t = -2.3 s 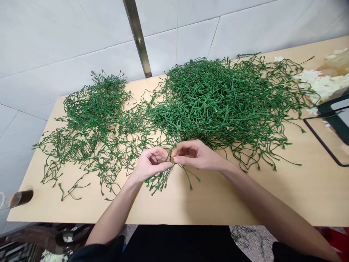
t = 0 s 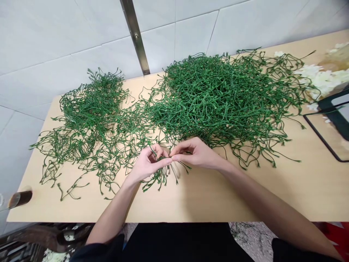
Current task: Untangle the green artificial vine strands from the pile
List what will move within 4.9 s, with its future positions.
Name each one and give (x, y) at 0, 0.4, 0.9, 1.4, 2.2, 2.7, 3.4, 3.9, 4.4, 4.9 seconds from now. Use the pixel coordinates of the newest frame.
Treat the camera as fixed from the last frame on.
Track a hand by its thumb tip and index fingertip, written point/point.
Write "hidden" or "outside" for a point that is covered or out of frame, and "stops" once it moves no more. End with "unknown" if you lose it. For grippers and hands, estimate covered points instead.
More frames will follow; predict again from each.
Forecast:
small bunch of green vine strands: (160, 171) (160, 172) (161, 172) (157, 174) (156, 171) (152, 180) (149, 175) (157, 174) (155, 170) (159, 172)
left hand: (173, 160)/(158, 159) (174, 163)/(159, 160) (176, 169)/(162, 161) (178, 165)/(170, 170) (175, 163)/(172, 167) (176, 176)/(172, 183) (165, 157)/(160, 160) (172, 150)/(169, 153) (168, 150)/(165, 150) (171, 156)/(166, 159)
right hand: (171, 160)/(170, 160) (171, 162)/(169, 160) (172, 167)/(171, 168) (173, 163)/(175, 167) (173, 158)/(174, 165) (168, 175)/(174, 179) (174, 164)/(200, 159) (180, 124)/(184, 121) (166, 150)/(169, 151) (163, 163)/(170, 154)

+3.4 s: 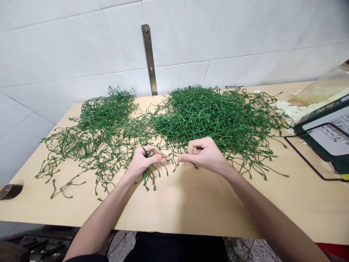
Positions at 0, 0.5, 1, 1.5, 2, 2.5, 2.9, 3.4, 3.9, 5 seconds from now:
small bunch of green vine strands: (149, 170) (157, 171) (155, 167) (159, 168) (159, 168) (158, 170) (157, 169) (153, 174) (155, 166) (155, 166)
left hand: (166, 153)/(161, 159) (173, 148)/(169, 153) (169, 148)/(166, 150) (171, 153)/(166, 159) (170, 155)/(165, 153) (170, 151)/(166, 156) (170, 154)/(165, 163) (168, 170)/(157, 172) (159, 149)/(159, 149) (166, 150)/(162, 151)
right hand: (174, 157)/(196, 159) (181, 123)/(184, 125) (167, 149)/(169, 152) (164, 159)/(170, 154) (172, 154)/(169, 154) (169, 150)/(169, 159) (168, 153)/(175, 163) (158, 182)/(175, 168) (184, 118)/(190, 111) (176, 155)/(178, 164)

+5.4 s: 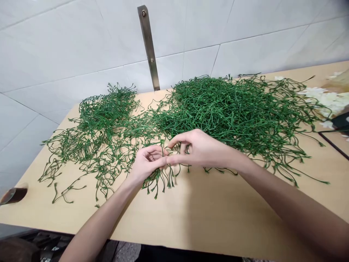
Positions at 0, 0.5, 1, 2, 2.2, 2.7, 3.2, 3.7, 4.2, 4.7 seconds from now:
small bunch of green vine strands: (159, 173) (161, 175) (162, 177) (158, 181) (157, 183) (149, 165) (158, 172) (159, 176) (158, 178) (160, 175)
forked green vine strand: hidden hidden hidden hidden hidden hidden hidden (173, 184) (172, 186) (174, 195)
left hand: (174, 160)/(167, 156) (177, 158)/(169, 158) (176, 160)/(169, 173) (167, 171)/(164, 181) (173, 183)/(160, 181) (157, 152)/(142, 166) (167, 150)/(162, 168) (171, 154)/(167, 173) (167, 155)/(160, 173) (175, 179)/(149, 177)
right hand: (169, 159)/(169, 155) (177, 162)/(175, 168) (178, 157)/(178, 165) (161, 177)/(182, 179) (162, 199)/(182, 177) (165, 159)/(200, 149) (181, 132)/(182, 132) (173, 163)/(173, 172) (164, 161)/(173, 172) (156, 205)/(171, 187)

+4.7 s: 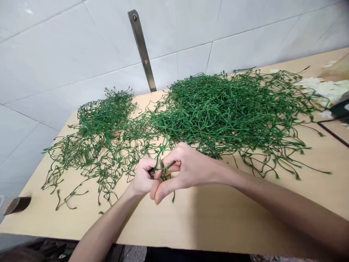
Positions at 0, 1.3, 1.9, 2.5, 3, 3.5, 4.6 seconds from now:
forked green vine strand: (174, 195) (171, 205) (171, 204) (171, 204) (170, 209) (170, 206) (170, 197)
left hand: (173, 179)/(148, 178) (166, 149)/(162, 149) (171, 157)/(162, 154) (170, 152)/(166, 153) (169, 153)/(164, 169) (160, 154)/(163, 177) (171, 171)/(145, 173)
right hand: (156, 207)/(170, 187) (190, 103)/(190, 108) (188, 110)/(194, 112) (173, 153)/(170, 161) (172, 160)/(168, 161) (158, 161)/(175, 167) (160, 187)/(182, 154)

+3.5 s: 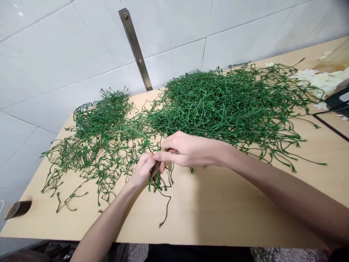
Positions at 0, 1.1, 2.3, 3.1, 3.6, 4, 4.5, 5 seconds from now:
small bunch of green vine strands: (157, 178) (149, 178) (153, 184) (155, 178) (154, 173) (160, 173) (159, 177) (156, 173)
forked green vine strand: (168, 204) (168, 195) (160, 210) stops
left hand: (155, 153)/(160, 176) (166, 170)/(142, 173) (157, 168)/(157, 180) (159, 157)/(149, 173) (149, 143)/(160, 152) (158, 145)/(167, 161) (160, 148)/(170, 161) (164, 149)/(159, 153)
right hand: (154, 160)/(172, 166) (156, 186)/(177, 152) (155, 177)/(170, 180) (151, 165)/(177, 148) (190, 91)/(191, 85) (168, 138)/(179, 145) (178, 149)/(187, 150) (162, 155)/(173, 162)

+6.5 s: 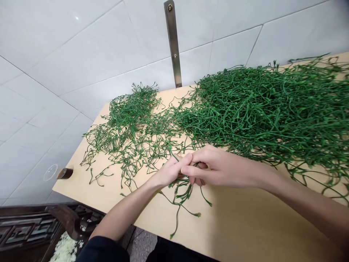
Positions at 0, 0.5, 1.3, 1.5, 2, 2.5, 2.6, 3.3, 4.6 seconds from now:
small bunch of green vine strands: (183, 185) (183, 190) (192, 174) (196, 156) (196, 156) (196, 156) (196, 156) hidden hidden
left hand: (191, 152)/(194, 182) (191, 154)/(175, 177) (165, 135)/(171, 164) (171, 135)/(177, 153) (181, 139)/(188, 137) (193, 146)/(193, 147) (193, 154)/(190, 150) (168, 151)/(168, 154) (192, 147)/(189, 142)
right hand: (181, 172)/(192, 185) (178, 167)/(185, 182) (191, 138)/(228, 146) (231, 91)/(228, 114) (204, 131)/(210, 140) (197, 148)/(201, 152) (198, 144)/(203, 149) (211, 122)/(216, 125) (200, 154)/(201, 154)

